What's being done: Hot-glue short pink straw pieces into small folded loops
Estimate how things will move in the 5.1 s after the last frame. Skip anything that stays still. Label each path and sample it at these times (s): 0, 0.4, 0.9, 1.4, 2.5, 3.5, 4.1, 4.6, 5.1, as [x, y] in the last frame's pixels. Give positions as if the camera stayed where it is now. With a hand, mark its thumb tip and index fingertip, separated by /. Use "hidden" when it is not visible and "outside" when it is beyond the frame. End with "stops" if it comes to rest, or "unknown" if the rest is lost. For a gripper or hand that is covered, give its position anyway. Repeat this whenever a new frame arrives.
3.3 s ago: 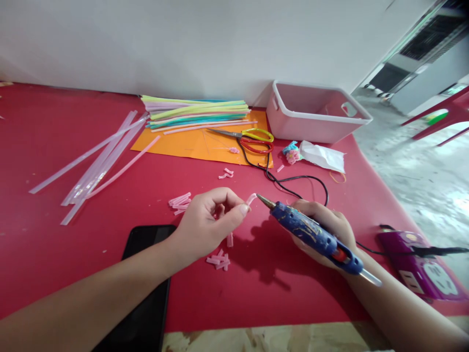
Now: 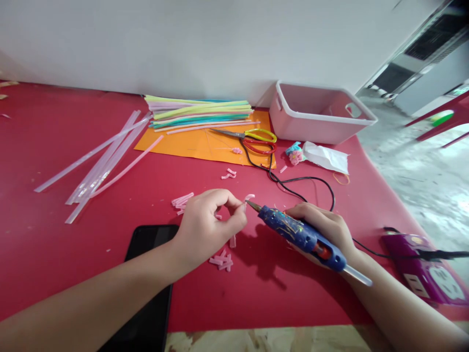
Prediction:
blue hot glue gun: [300, 236] [301, 236] [302, 235] [302, 236] [306, 236] [310, 240] [319, 239] [310, 238] [315, 240]
right hand: [287, 233]/[285, 222] [287, 231]/[284, 222] [288, 231]/[286, 222] [289, 231]/[287, 223] [292, 229]/[291, 223] stops

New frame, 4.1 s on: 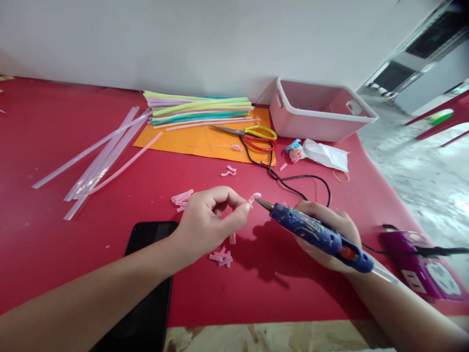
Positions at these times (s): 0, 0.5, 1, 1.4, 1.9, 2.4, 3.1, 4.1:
blue hot glue gun: [319, 236] [309, 235] [314, 236] [309, 233] [315, 233] [365, 208] [324, 199] [327, 197]
short pink straw piece: [253, 198] [253, 197] [252, 196] [252, 196] [254, 198] [263, 209] [276, 243] [277, 236]
left hand: [247, 206]/[240, 218] [247, 204]/[241, 215] [246, 204]/[240, 215] [247, 205]/[241, 218] [248, 207]/[242, 219] [256, 215]/[251, 225] [275, 238]/[265, 253] [269, 239]/[266, 236]
right hand: [292, 236]/[293, 223] [292, 233]/[291, 222] [294, 234]/[292, 222] [290, 233]/[289, 220] [292, 228]/[293, 220] [301, 217]/[295, 216] [288, 236]/[280, 221] [287, 231]/[287, 212]

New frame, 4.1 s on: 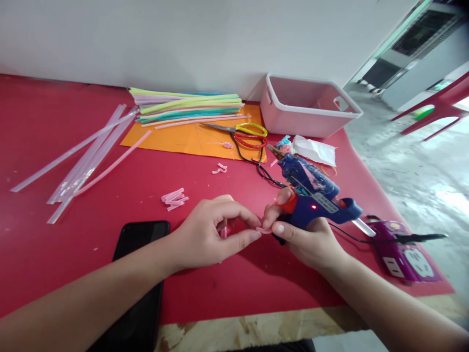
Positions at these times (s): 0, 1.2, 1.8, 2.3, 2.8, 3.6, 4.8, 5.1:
blue hot glue gun: [311, 192] [304, 192] [303, 193] [311, 213] [318, 234] [316, 236] [319, 240] [312, 234]
short pink straw piece: [265, 231] [264, 235] [264, 237] [257, 208] [250, 201] stops
left hand: [257, 234]/[255, 231] [257, 241]/[259, 239] [254, 237]/[259, 240] [248, 215]/[247, 216] [247, 208]/[240, 211] [247, 208]/[240, 211] [244, 205]/[237, 212] [245, 204]/[236, 212]

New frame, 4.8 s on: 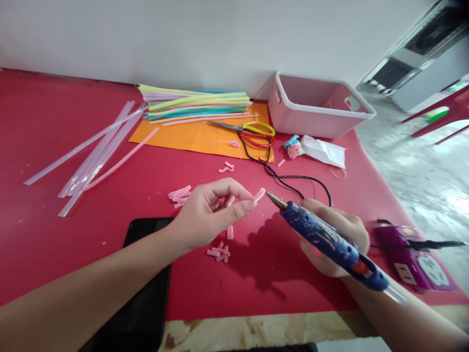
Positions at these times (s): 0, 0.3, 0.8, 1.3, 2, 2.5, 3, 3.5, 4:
blue hot glue gun: [330, 242] [323, 236] [320, 240] [317, 242] [326, 230] [326, 233] [322, 235] stops
right hand: [297, 236]/[300, 233] [294, 231]/[298, 227] [295, 237]/[300, 235] [293, 240]/[295, 236] [299, 225]/[306, 229] [297, 228]/[300, 230] [296, 231]/[296, 227] [294, 233]/[299, 228] [298, 237]/[300, 230]

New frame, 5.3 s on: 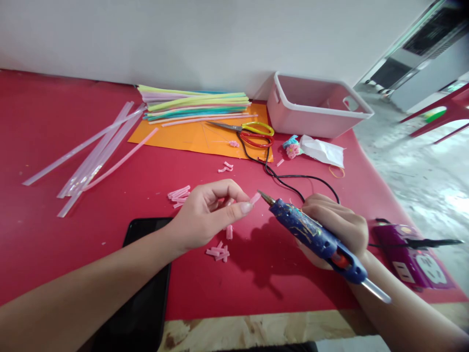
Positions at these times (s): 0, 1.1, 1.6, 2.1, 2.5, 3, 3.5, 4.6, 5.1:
blue hot glue gun: [315, 239] [311, 242] [311, 242] [319, 244] [322, 238] [317, 240] [316, 242] [311, 241] [304, 239]

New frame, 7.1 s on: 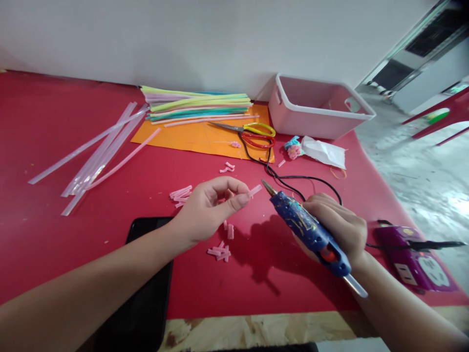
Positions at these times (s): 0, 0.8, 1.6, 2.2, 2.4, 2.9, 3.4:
blue hot glue gun: [309, 231] [307, 234] [303, 235] [300, 238] [300, 240] [308, 229] [305, 234]
left hand: [251, 196]/[246, 200] [253, 199]/[246, 205] [252, 200]/[243, 209] [250, 199]/[240, 209] [250, 200]/[240, 210] [254, 194]/[246, 200] [256, 198]/[247, 205]
right hand: [300, 223]/[296, 217] [299, 225]/[294, 222] [294, 231]/[289, 223] [294, 229]/[286, 225] [294, 229]/[285, 225] [299, 223]/[295, 218] [292, 229]/[292, 221]

